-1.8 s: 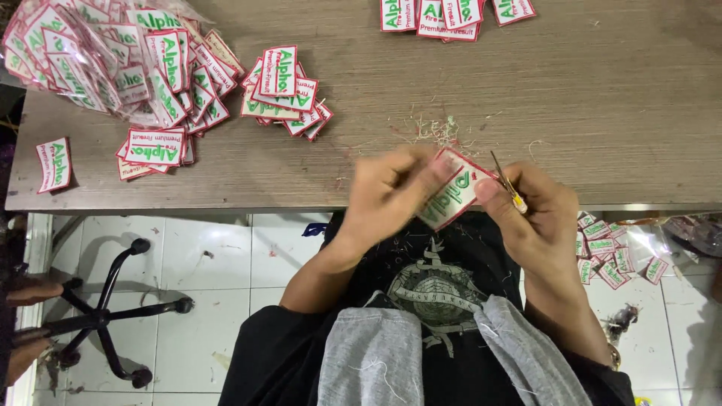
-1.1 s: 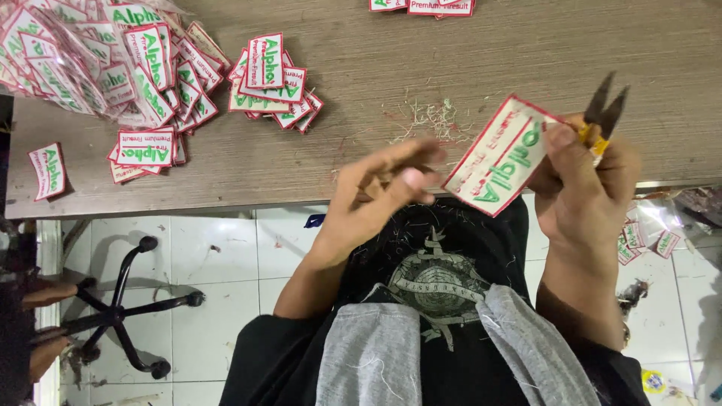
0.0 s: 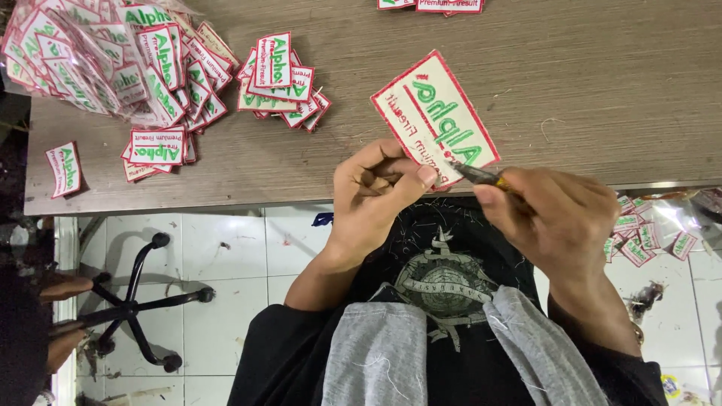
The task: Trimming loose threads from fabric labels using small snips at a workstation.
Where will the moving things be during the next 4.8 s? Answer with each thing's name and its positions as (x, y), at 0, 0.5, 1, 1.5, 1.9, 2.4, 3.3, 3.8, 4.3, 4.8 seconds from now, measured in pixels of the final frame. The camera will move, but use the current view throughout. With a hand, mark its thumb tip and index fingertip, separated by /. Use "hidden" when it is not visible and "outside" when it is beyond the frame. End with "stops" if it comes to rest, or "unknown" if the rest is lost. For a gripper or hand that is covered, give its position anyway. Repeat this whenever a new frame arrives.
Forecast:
red-bordered white Alpha fabric label: (435, 121) (434, 119) (435, 123) (454, 136) (457, 129) (459, 105) (428, 116) (424, 151) (424, 132) (433, 131)
yellow-handled thread snips: (487, 179) (499, 194) (507, 188) (501, 182) (506, 167) (496, 159) (529, 124) (509, 150) (512, 135) (492, 152)
left hand: (430, 170)/(424, 156) (427, 168)/(422, 152) (428, 176)/(420, 163) (423, 128)/(417, 118) (398, 126)/(401, 87) (473, 214)/(443, 88) (410, 118)/(437, 121) (384, 150)/(415, 145) (420, 157)/(424, 135) (437, 158)/(430, 136)
right hand: (480, 189)/(512, 200) (487, 202)/(518, 205) (491, 203)/(507, 187) (476, 173)/(487, 183) (480, 164)/(493, 176) (462, 162)/(488, 150) (499, 123)/(491, 134) (479, 139)/(474, 152) (529, 139)/(509, 125) (470, 156)/(499, 137)

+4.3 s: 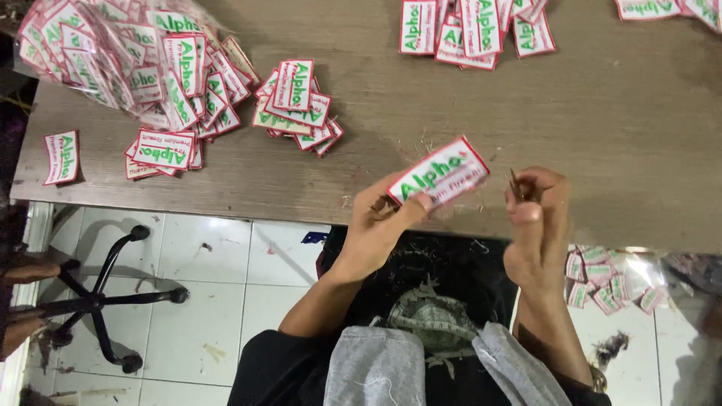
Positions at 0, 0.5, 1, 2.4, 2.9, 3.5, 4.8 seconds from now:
red-bordered white Alpha fabric label: (438, 177) (447, 179) (449, 179) (458, 193) (476, 184) (478, 188) (486, 204)
yellow-handled thread snips: (518, 192) (498, 205) (491, 206) (515, 216) (499, 224) (496, 226) (558, 221)
left hand: (432, 200)/(437, 179) (448, 204)/(443, 182) (447, 206)/(442, 186) (432, 207)/(443, 200) (453, 205)/(455, 174) (455, 214)/(449, 177) (462, 218)/(453, 182)
right hand: (535, 200)/(515, 181) (477, 206)/(506, 193) (476, 206)/(495, 198) (493, 215)/(513, 204) (476, 223)/(510, 209) (477, 229)/(508, 217) (524, 212)/(539, 204)

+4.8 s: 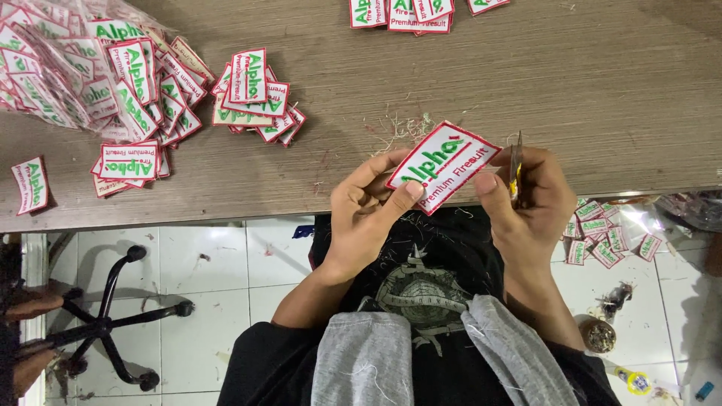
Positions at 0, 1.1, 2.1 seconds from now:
red-bordered white Alpha fabric label: (443, 168) (440, 166) (484, 173)
yellow-handled thread snips: (516, 175) (505, 183) (536, 185)
left hand: (420, 185)/(409, 151) (406, 187)/(410, 172) (422, 207)/(422, 164)
right hand: (481, 171)/(497, 160) (471, 174)/(472, 180) (498, 172)/(498, 176)

